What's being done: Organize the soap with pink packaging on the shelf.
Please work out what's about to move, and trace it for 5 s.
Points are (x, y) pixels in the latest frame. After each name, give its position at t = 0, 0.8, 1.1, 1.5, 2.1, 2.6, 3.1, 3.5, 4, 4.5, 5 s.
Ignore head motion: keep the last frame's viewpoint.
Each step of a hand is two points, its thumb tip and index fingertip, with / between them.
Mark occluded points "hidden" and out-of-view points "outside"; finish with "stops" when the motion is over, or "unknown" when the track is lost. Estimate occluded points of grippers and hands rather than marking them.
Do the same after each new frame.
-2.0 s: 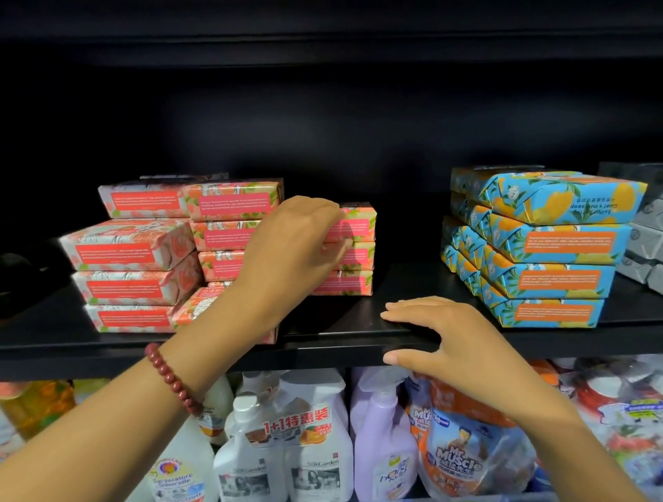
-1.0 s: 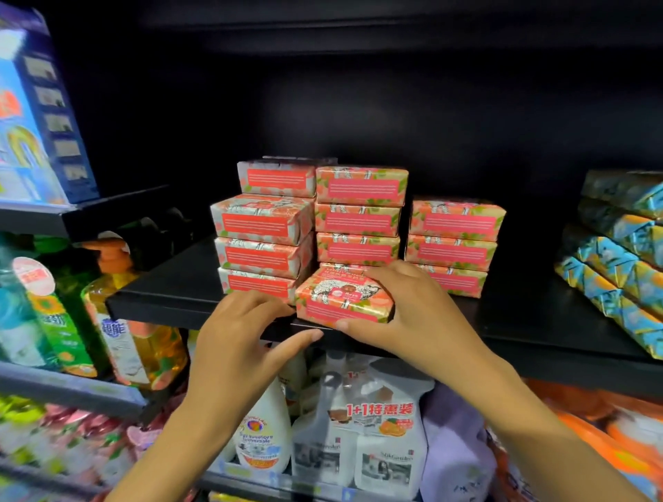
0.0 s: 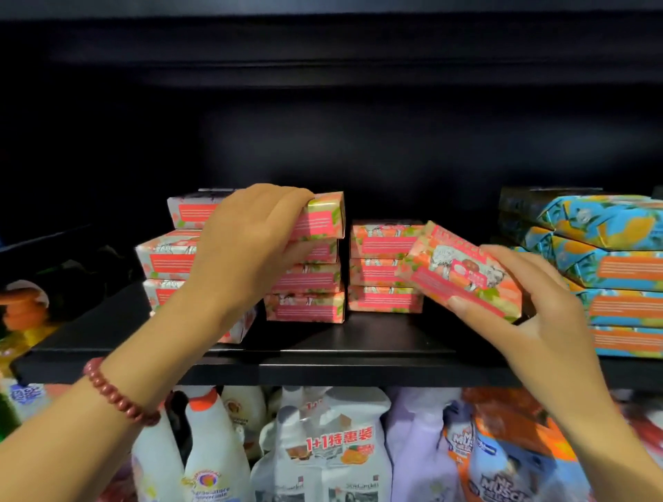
pink wrapped soap bar: (461, 272) (391, 213) stops
pink wrapped soap bar: (309, 216) (359, 323) (362, 324) (395, 319) (404, 320) (398, 313) (391, 319) stops
pink wrapped soap bar: (313, 250) (313, 250) (313, 250) (313, 250) (313, 250) (313, 250) (313, 250) (313, 250) (282, 246) (385, 257) (463, 278)
left hand: (314, 239)/(300, 198) (368, 332)/(349, 298) (372, 331)/(351, 297) (404, 326)/(382, 300) (406, 335)/(394, 313) (395, 331)/(388, 313) (345, 342)/(329, 316) (314, 368)/(302, 346) (316, 372)/(305, 350) (326, 310)/(313, 270) (345, 300)/(320, 259)
right hand: (447, 303)/(468, 253) (393, 214)/(398, 190) (389, 212)/(397, 186) (440, 334)/(436, 307) (447, 378)/(438, 330) (450, 380)/(439, 332) (426, 314)/(423, 285) (293, 268)/(292, 214) (276, 261)/(296, 228) (364, 285)/(385, 225) (444, 307)/(461, 250)

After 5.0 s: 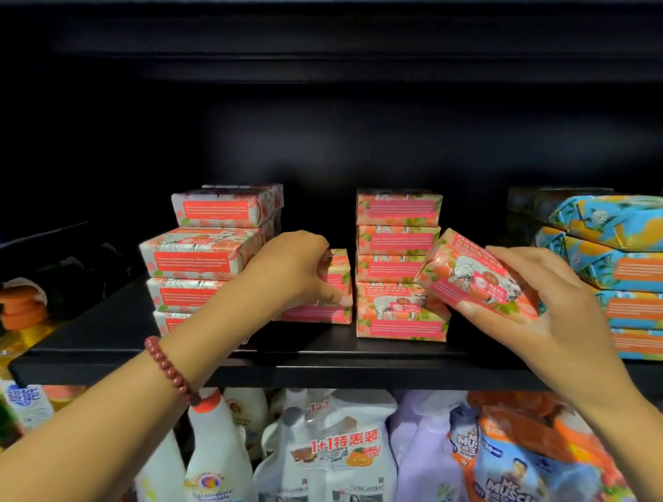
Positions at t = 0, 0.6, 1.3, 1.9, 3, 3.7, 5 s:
pink wrapped soap bar: (479, 279) (403, 280) (402, 282) (410, 295) stops
pink wrapped soap bar: (319, 272) (317, 292) (319, 290) (434, 257) (413, 258) stops
pink wrapped soap bar: (315, 311) (315, 311) (315, 311) (315, 311) (334, 301) (328, 311) (426, 219)
left hand: (353, 301)/(327, 259) (354, 329)/(314, 262) (355, 328)/(319, 255) (473, 282)/(416, 246) (345, 300)/(325, 293) (343, 325)/(319, 291) (450, 231)/(433, 193)
right hand: (460, 309)/(474, 250) (391, 305)/(397, 251) (397, 303)/(405, 255) (466, 387)/(463, 326) (458, 376)/(462, 316) (452, 383)/(448, 318) (455, 364)/(454, 337)

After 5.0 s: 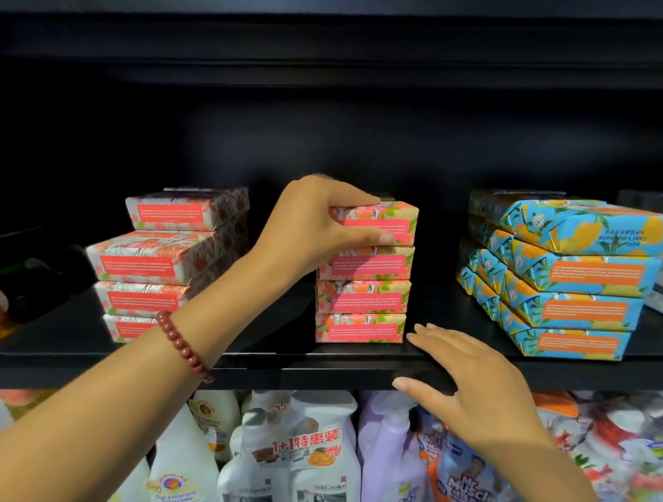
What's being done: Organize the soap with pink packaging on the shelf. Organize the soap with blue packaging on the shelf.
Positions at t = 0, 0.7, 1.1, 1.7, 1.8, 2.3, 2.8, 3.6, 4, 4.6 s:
pink wrapped soap bar: (372, 223) (358, 224) stops
blue wrapped soap bar: (590, 228) (590, 228) (590, 228) (590, 228) (590, 228) (577, 227) (591, 254) (574, 289) (535, 297) (520, 313)
left hand: (393, 234)/(382, 197) (290, 356)/(286, 347) (288, 355)/(283, 347) (334, 358)/(329, 358) (389, 365)/(383, 362) (497, 346)/(474, 352) (561, 254)/(540, 297) (607, 302)/(494, 250) (544, 301)/(517, 288) (549, 369)/(489, 289)
right hand: (398, 364)/(408, 338) (385, 359)/(404, 335) (383, 359)/(397, 338) (455, 333)/(453, 305) (535, 299)/(534, 271) (586, 270)/(606, 217) (644, 276)/(658, 237) (625, 301)/(600, 261) (577, 338)/(588, 248) (550, 318)/(537, 290)

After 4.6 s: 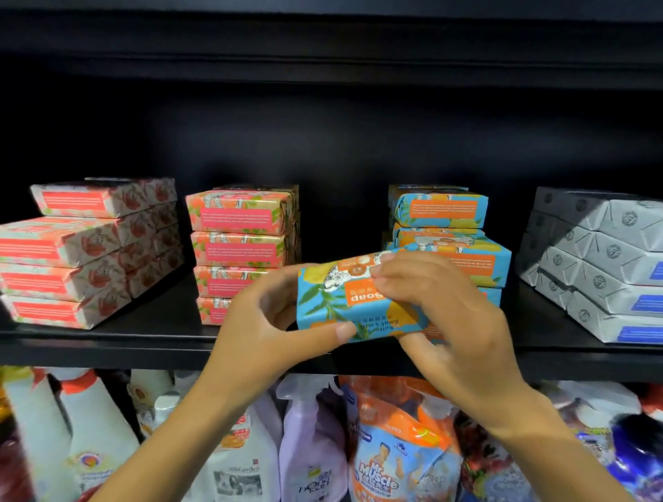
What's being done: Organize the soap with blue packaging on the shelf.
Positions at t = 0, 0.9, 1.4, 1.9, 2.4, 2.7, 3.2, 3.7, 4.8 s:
blue wrapped soap bar: (360, 297) (334, 327) (347, 305) (346, 292) (362, 304) stops
blue wrapped soap bar: (458, 260) (458, 260) (458, 260) (458, 260) (451, 263) (425, 279) (413, 289) (384, 300) (351, 295)
left hand: (351, 347)/(337, 274) (328, 340)/(311, 317) (313, 331)/(328, 309) (318, 317)/(329, 301) (347, 334)/(336, 339) (377, 268)/(368, 306) (387, 316)/(383, 266) (376, 300)/(379, 307) (359, 314)/(329, 258)
right hand: (398, 304)/(376, 276) (394, 373)/(394, 353) (398, 368)/(393, 354) (404, 372)/(394, 355) (444, 298)/(454, 246) (447, 292)/(445, 263) (429, 311)/(420, 231) (411, 300)/(413, 271) (414, 338)/(414, 308)

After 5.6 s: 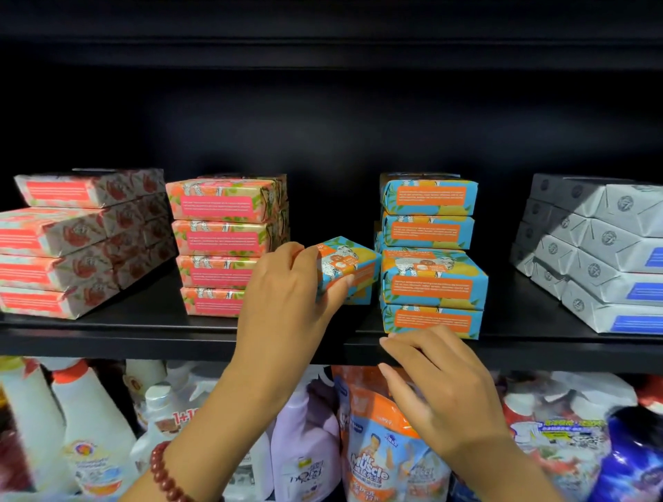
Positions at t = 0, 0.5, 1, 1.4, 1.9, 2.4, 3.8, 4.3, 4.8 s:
blue wrapped soap bar: (340, 266) (340, 258) (330, 254) (324, 261) stops
blue wrapped soap bar: (434, 279) (434, 279) (434, 279) (429, 278) (408, 298) (384, 285) (349, 275) (341, 231) (342, 230)
left hand: (343, 281)/(311, 263) (319, 280)/(321, 258) (309, 277)/(321, 252) (341, 319)/(333, 327) (350, 282)/(367, 295) (366, 316)/(352, 262) (354, 302)/(334, 241) (353, 250)/(316, 218) (328, 245)/(320, 230)
right hand: (386, 358)/(385, 341) (388, 357)/(383, 339) (386, 359)/(383, 341) (424, 309)/(440, 252) (437, 305)/(428, 277) (395, 313)/(399, 247) (389, 298)/(398, 262) (388, 356)/(387, 340) (391, 354)/(386, 342)

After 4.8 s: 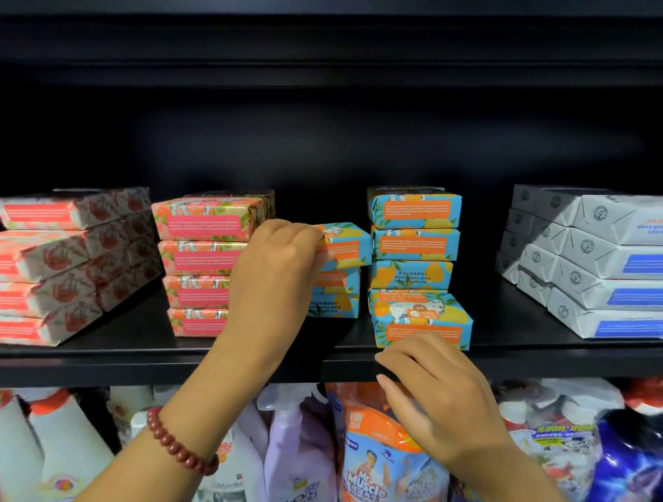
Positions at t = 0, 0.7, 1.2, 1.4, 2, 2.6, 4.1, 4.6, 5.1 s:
blue wrapped soap bar: (331, 246) (316, 245) stops
blue wrapped soap bar: (421, 320) (415, 319) (415, 322) (395, 321) (388, 315) (386, 298) (330, 204) (330, 213) (321, 213)
left hand: (318, 261)/(309, 246) (334, 334)/(330, 343) (360, 322)/(341, 292) (412, 347)/(387, 309) (385, 362)/(369, 293) (384, 359)/(354, 247) (333, 218)/(305, 167) (308, 234)/(311, 198) (350, 306)/(336, 295)
right hand: (384, 368)/(379, 356) (421, 347)/(421, 299) (410, 354)/(424, 280) (413, 345)/(409, 276) (427, 327)/(420, 298) (382, 324)/(410, 271) (379, 366)/(374, 343) (380, 366)/(375, 343) (413, 262)/(419, 233)

